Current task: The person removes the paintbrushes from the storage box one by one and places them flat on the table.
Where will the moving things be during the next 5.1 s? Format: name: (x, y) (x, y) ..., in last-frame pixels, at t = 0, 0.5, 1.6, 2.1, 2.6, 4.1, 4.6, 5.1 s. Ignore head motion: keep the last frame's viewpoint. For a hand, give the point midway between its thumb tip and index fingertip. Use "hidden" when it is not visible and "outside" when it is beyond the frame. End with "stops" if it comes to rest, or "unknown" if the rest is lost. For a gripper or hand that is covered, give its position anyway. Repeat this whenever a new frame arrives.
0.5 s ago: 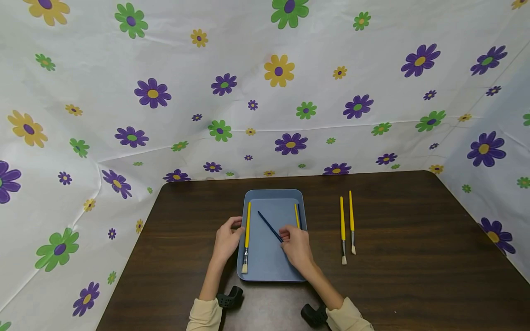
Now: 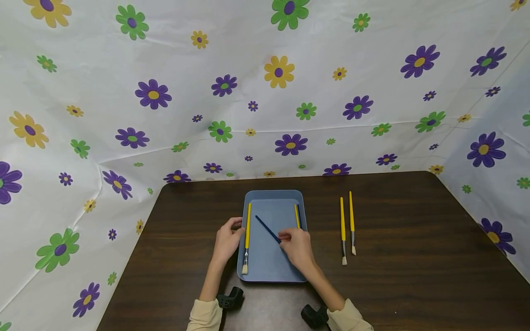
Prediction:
navy blue paintbrush with orange bristles: (277, 240) (275, 242) (289, 226) (305, 222) (315, 219) (328, 228) stops
right hand: (284, 241) (280, 240) (295, 223) (310, 217) (320, 215) (336, 231) (338, 231) (331, 221)

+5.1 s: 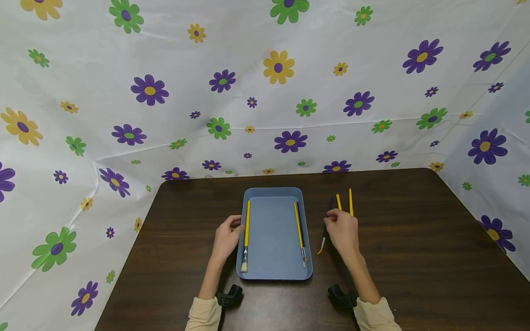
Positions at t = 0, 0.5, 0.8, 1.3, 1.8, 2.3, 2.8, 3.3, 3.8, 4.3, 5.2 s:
thin yellow paintbrush: (299, 234) (299, 234) (299, 234) (299, 234) (299, 234) (299, 234) (299, 234) (298, 231) (291, 234) (289, 234) (285, 232)
right hand: (331, 219) (327, 217) (319, 218) (308, 221) (301, 223) (297, 226) (296, 227) (296, 227) (291, 232) (292, 234) (292, 238)

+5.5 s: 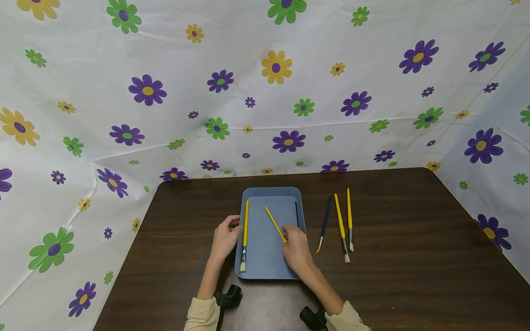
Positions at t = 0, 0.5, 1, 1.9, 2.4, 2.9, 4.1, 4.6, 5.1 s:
thin yellow paintbrush: (281, 234) (278, 236) (276, 237) (279, 228) (283, 223) (290, 219) (315, 209) (323, 207) (334, 207)
right hand: (290, 239) (287, 240) (283, 240) (285, 228) (288, 224) (296, 219) (321, 209) (328, 207) (339, 208)

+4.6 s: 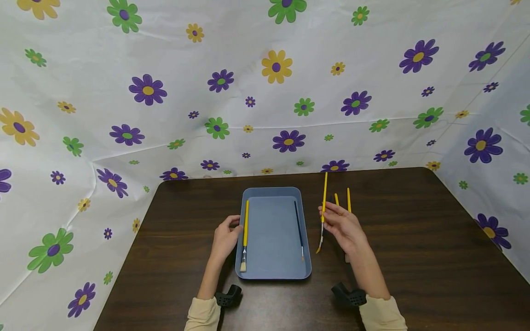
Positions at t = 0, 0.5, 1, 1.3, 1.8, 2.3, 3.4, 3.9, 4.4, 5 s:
thin yellow paintbrush: (324, 207) (334, 207) (344, 208) (349, 212) (361, 223) (361, 226) (355, 225) stops
right hand: (328, 207) (340, 208) (349, 209) (352, 214) (367, 225) (367, 229) (363, 223) (363, 215) (348, 210) (314, 213)

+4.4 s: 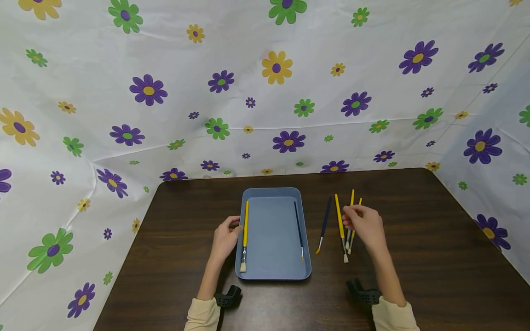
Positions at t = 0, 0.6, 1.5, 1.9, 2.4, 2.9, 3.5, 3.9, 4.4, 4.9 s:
thin dark fine-tipped paintbrush: (299, 231) (299, 231) (299, 231) (299, 231) (294, 227) (286, 230) (278, 234) stops
right hand: (348, 210) (314, 214) (296, 223) (295, 224) (292, 233) (293, 235) (290, 237) (288, 239) (286, 242) (282, 241)

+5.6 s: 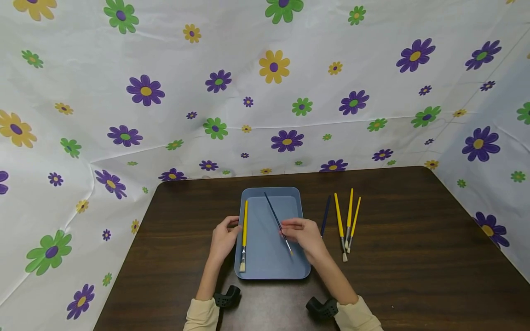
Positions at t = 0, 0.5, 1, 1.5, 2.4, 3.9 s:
thin dark fine-tipped paintbrush: (279, 225) (296, 217) (322, 218) (347, 217) (369, 224) (368, 226)
right hand: (285, 228) (303, 218) (326, 209) (353, 208) (376, 221) (376, 221)

